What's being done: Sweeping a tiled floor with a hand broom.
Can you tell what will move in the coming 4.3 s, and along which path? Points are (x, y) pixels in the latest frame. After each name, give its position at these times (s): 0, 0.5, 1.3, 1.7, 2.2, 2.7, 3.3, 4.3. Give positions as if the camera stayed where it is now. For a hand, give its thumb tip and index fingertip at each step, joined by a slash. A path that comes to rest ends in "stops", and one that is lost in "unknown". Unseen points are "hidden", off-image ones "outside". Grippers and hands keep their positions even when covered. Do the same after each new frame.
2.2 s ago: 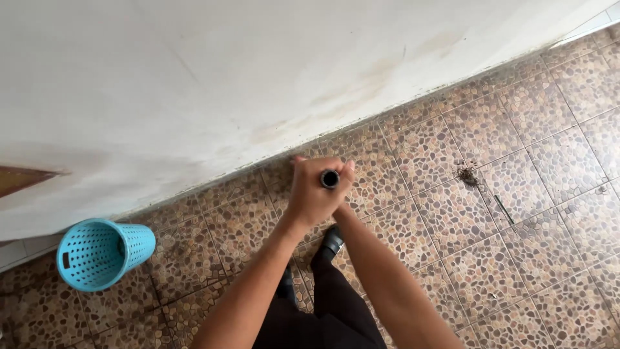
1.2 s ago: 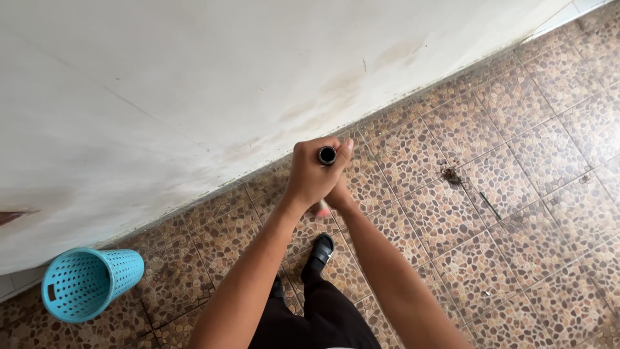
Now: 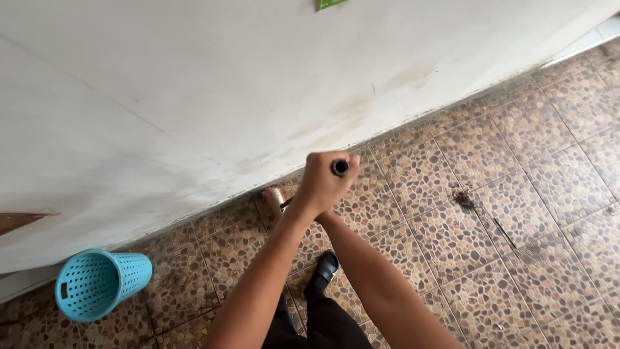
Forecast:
broom with brown handle and pink bristles: (315, 184) (326, 167) (352, 182) (361, 183) (370, 179) (381, 187) (378, 179) (352, 149)
left hand: (358, 161)/(349, 178) (354, 153)/(340, 172) (405, 170)/(391, 183) (411, 171)/(401, 184) (402, 169)/(384, 186) (443, 189)/(426, 200) (415, 174)/(394, 187) (418, 126)/(408, 140)
right hand: (337, 176)/(338, 177) (312, 171)/(313, 168) (323, 188)/(325, 181) (339, 189)/(346, 176) (365, 190)/(366, 187) (366, 181)/(367, 175) (369, 191)/(367, 187) (331, 153)/(333, 150)

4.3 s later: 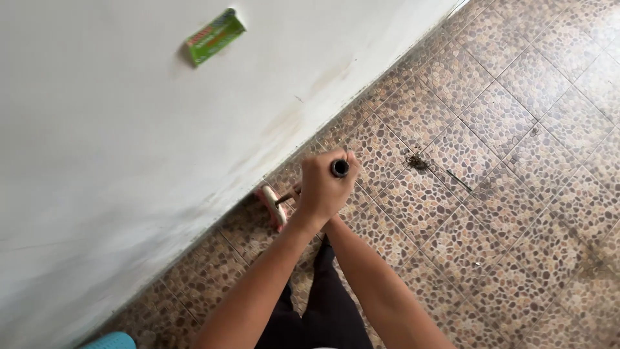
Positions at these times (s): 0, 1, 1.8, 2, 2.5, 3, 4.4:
broom with brown handle and pink bristles: (308, 186) (423, 200) (429, 211) (442, 206) (461, 230) (519, 327) outside
left hand: (357, 156)/(352, 172) (462, 196)/(446, 211) (495, 200)/(473, 217) (500, 203)/(478, 219) (545, 242)/(518, 252) outside/(604, 341) outside
right hand: (294, 189)/(296, 184) (415, 190)/(416, 179) (401, 202)/(399, 199) (408, 205)/(408, 197) (438, 222)/(435, 219) (479, 310)/(479, 313) outside

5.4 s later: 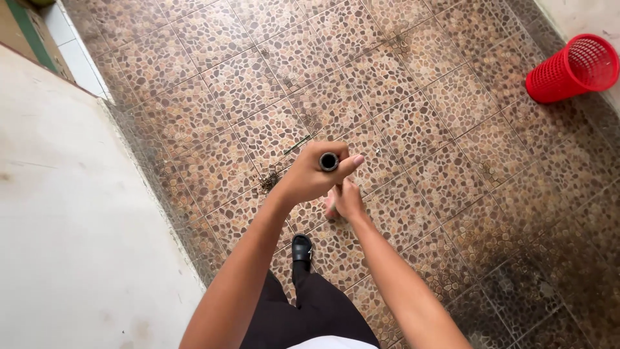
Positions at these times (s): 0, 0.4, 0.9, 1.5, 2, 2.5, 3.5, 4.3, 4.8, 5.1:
broom with brown handle and pink bristles: (334, 179) (343, 192) (253, 160) (220, 154) (203, 148) (237, 154) (271, 131) (228, 139) (164, 95) (193, 136)
left hand: (360, 158)/(342, 174) (342, 156)/(337, 175) (254, 144)/(234, 159) (182, 112)/(167, 131) (194, 126)/(172, 137) (201, 119)/(191, 136) (285, 113)/(263, 125) (203, 107)/(183, 115) (118, 60)/(96, 68) (141, 94)/(120, 101)
right hand: (334, 182)/(335, 181) (344, 200)/(349, 198) (240, 169)/(253, 160) (243, 167)/(252, 164) (215, 156)/(222, 157) (260, 167)/(266, 162) (269, 138)/(276, 137) (248, 149)/(257, 149) (199, 106)/(208, 109) (224, 155)/(230, 151)

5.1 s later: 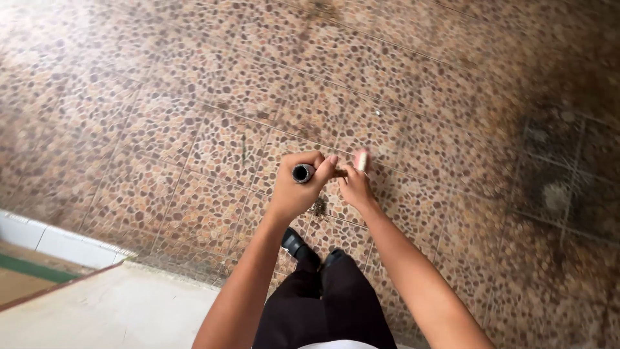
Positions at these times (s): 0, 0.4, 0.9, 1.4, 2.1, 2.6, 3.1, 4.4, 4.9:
broom with brown handle and pink bristles: (338, 174) (400, 203) (389, 225) (285, 181) (290, 205) (208, 177) (236, 166) (380, 86) (420, 81)
left hand: (334, 160)/(316, 182) (415, 191)/(396, 207) (413, 215)/(387, 228) (295, 183)/(276, 193) (272, 204)/(255, 216) (204, 178)/(180, 198) (197, 153)/(183, 175) (436, 50)/(421, 70) (442, 45)/(438, 65)
right hand: (339, 176)/(339, 169) (393, 205)/(396, 200) (376, 223)/(376, 214) (287, 172)/(292, 170) (305, 206)/(306, 206) (236, 155)/(235, 162) (258, 171)/(262, 158) (377, 84)/(366, 96) (405, 98)/(402, 93)

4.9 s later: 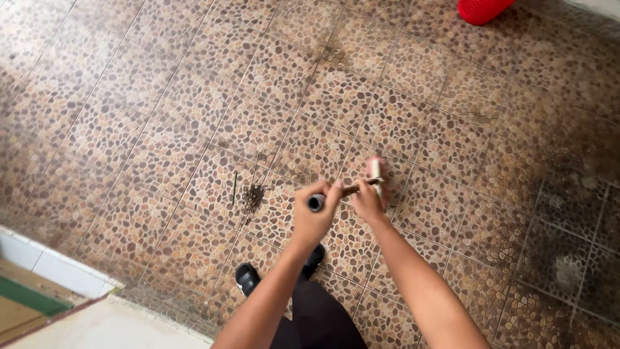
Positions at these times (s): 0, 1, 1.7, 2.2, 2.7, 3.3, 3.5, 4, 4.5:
broom with brown handle and pink bristles: (350, 190) (292, 189) (339, 203) (261, 191) (382, 157) (452, 132) (440, 123) (386, 130) (373, 165)
left hand: (338, 184)/(334, 204) (282, 173)/(279, 195) (332, 208)/(319, 223) (278, 183)/(256, 202) (399, 140)/(379, 155) (487, 108)/(467, 127) (502, 94)/(481, 113) (429, 95)/(413, 121) (384, 149)/(376, 169)
right hand: (353, 190)/(353, 182) (293, 183)/(294, 176) (346, 192)/(349, 192) (276, 172)/(268, 173) (377, 160)/(380, 159) (426, 139)/(430, 141) (429, 120)/(408, 117) (372, 139)/(371, 137) (365, 165)/(364, 151)

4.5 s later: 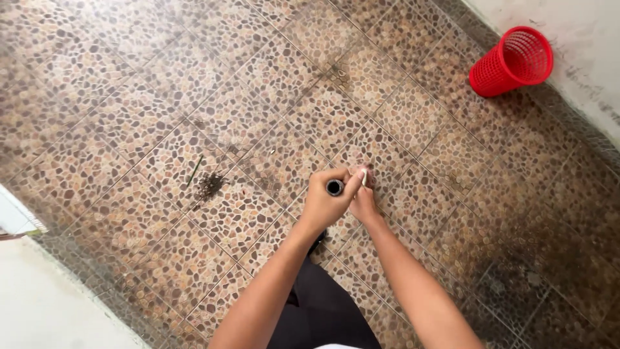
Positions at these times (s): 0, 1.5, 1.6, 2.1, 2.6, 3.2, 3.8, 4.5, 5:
broom with brown handle and pink bristles: (349, 187) (411, 226) (438, 222) (480, 213) (425, 199) (460, 205) (463, 208) (399, 211) (406, 225)
left hand: (359, 174)/(345, 191) (432, 226)/(417, 242) (465, 222)/(450, 239) (526, 218)/(515, 232) (491, 194)/(476, 215) (478, 189)/(470, 211) (487, 191)/(477, 211) (426, 200)/(422, 223) (440, 230)/(432, 246)
right hand: (345, 186)/(349, 171) (399, 223)/(402, 207) (423, 220)/(428, 203) (458, 201)/(457, 203) (406, 196)/(403, 188) (449, 208)/(436, 200) (458, 208)/(442, 211) (389, 196)/(378, 200) (387, 207)/(384, 207)

